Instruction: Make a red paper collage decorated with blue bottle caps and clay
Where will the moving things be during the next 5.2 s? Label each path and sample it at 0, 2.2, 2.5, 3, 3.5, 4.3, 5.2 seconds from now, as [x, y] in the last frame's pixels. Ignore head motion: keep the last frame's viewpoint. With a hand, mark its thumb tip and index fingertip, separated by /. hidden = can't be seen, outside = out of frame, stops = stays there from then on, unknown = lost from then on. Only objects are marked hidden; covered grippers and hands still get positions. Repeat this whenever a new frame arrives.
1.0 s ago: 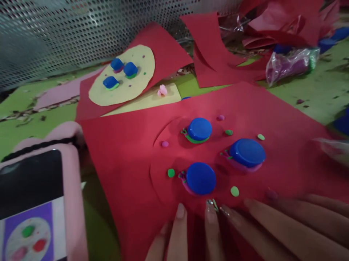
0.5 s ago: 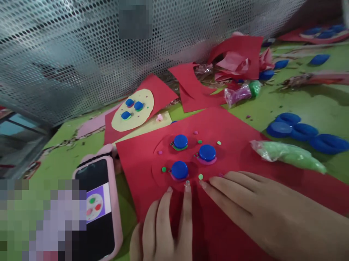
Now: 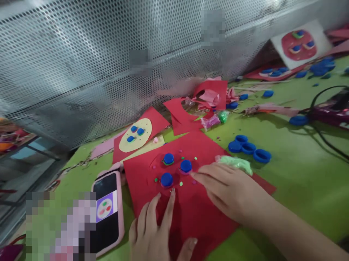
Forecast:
dark green clay in clear bag: [223, 116] [217, 106] [199, 124] [197, 128] [197, 130] [200, 146] [207, 141]
right hand: [207, 182]/[192, 177] [217, 104]/[213, 103] [204, 110]/[195, 117] [205, 115]/[201, 119] [203, 118]/[196, 122] [196, 155]/[185, 132] [202, 146]/[193, 133]

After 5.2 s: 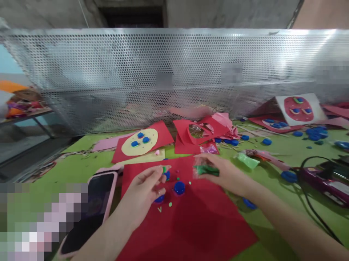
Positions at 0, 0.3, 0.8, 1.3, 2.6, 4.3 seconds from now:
dark green clay in clear bag: [206, 170] [221, 161] [224, 158] stops
phone in pink case: [93, 210] [93, 210] [93, 210] [93, 210] [94, 209] [104, 172]
small green clay piece: [164, 170] [166, 182] [182, 198] hidden hidden [196, 179]
left hand: [166, 168]/[167, 172] [169, 178]/[173, 177] [181, 191]/[185, 202] [174, 189]/[184, 191] [111, 188]/[91, 184] [106, 156]/[94, 154]
right hand: [201, 173]/[196, 158] [211, 161]/[206, 150] [179, 198]/[178, 195] unknown

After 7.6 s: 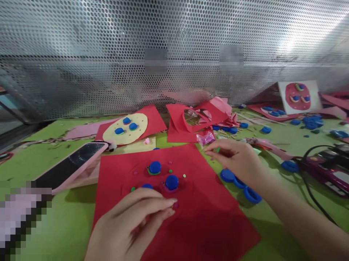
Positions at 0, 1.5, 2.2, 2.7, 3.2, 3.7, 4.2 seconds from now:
small green clay piece: [216, 150] hidden hidden [173, 213] hidden hidden hidden
left hand: [164, 207]/[173, 208] [175, 220]/[167, 173] [172, 206]/[175, 210] [176, 215]/[177, 189] [182, 228]/[175, 189] [182, 235]/[171, 178] [180, 233]/[171, 178]

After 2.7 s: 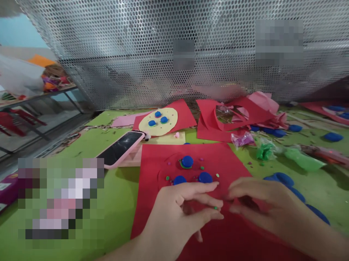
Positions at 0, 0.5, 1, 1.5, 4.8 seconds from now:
left hand: [221, 211]/[219, 185] [226, 226]/[214, 185] [226, 233]/[208, 174] [222, 230]/[210, 173] [219, 199]/[228, 211]
right hand: [227, 204]/[225, 206] [226, 235]/[223, 224] [229, 260]/[227, 228] [230, 249]/[226, 219] unknown

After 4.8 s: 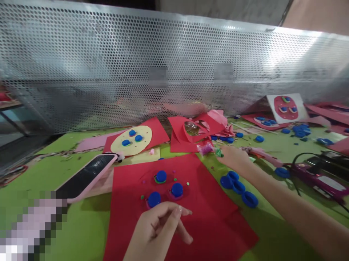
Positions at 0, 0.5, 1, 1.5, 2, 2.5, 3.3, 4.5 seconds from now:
dark green clay in clear bag: hidden [182, 193] [179, 204] [177, 204] [174, 205] [180, 211] [187, 219] [191, 210]
left hand: [181, 205]/[190, 215] [163, 203]/[172, 197] [163, 202]/[172, 199] [179, 203]/[184, 198] [174, 200]/[180, 199] [176, 205]/[182, 217] [181, 221]/[186, 211] [173, 208]/[181, 207]

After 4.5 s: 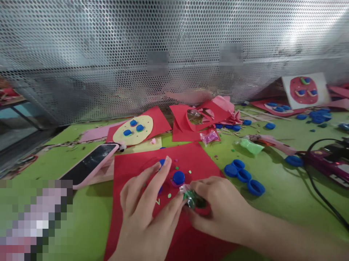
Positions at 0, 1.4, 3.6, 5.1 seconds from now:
dark green clay in clear bag: [191, 197] [207, 174] [222, 149] [222, 149]
small green clay piece: hidden [143, 169] hidden [180, 196]
left hand: [172, 195]/[180, 194] [144, 172]/[151, 175] [193, 209]/[175, 172] [184, 199]/[186, 189]
right hand: [191, 207]/[193, 204] [201, 179]/[200, 166] [212, 212]/[186, 212] [210, 180]/[205, 179]

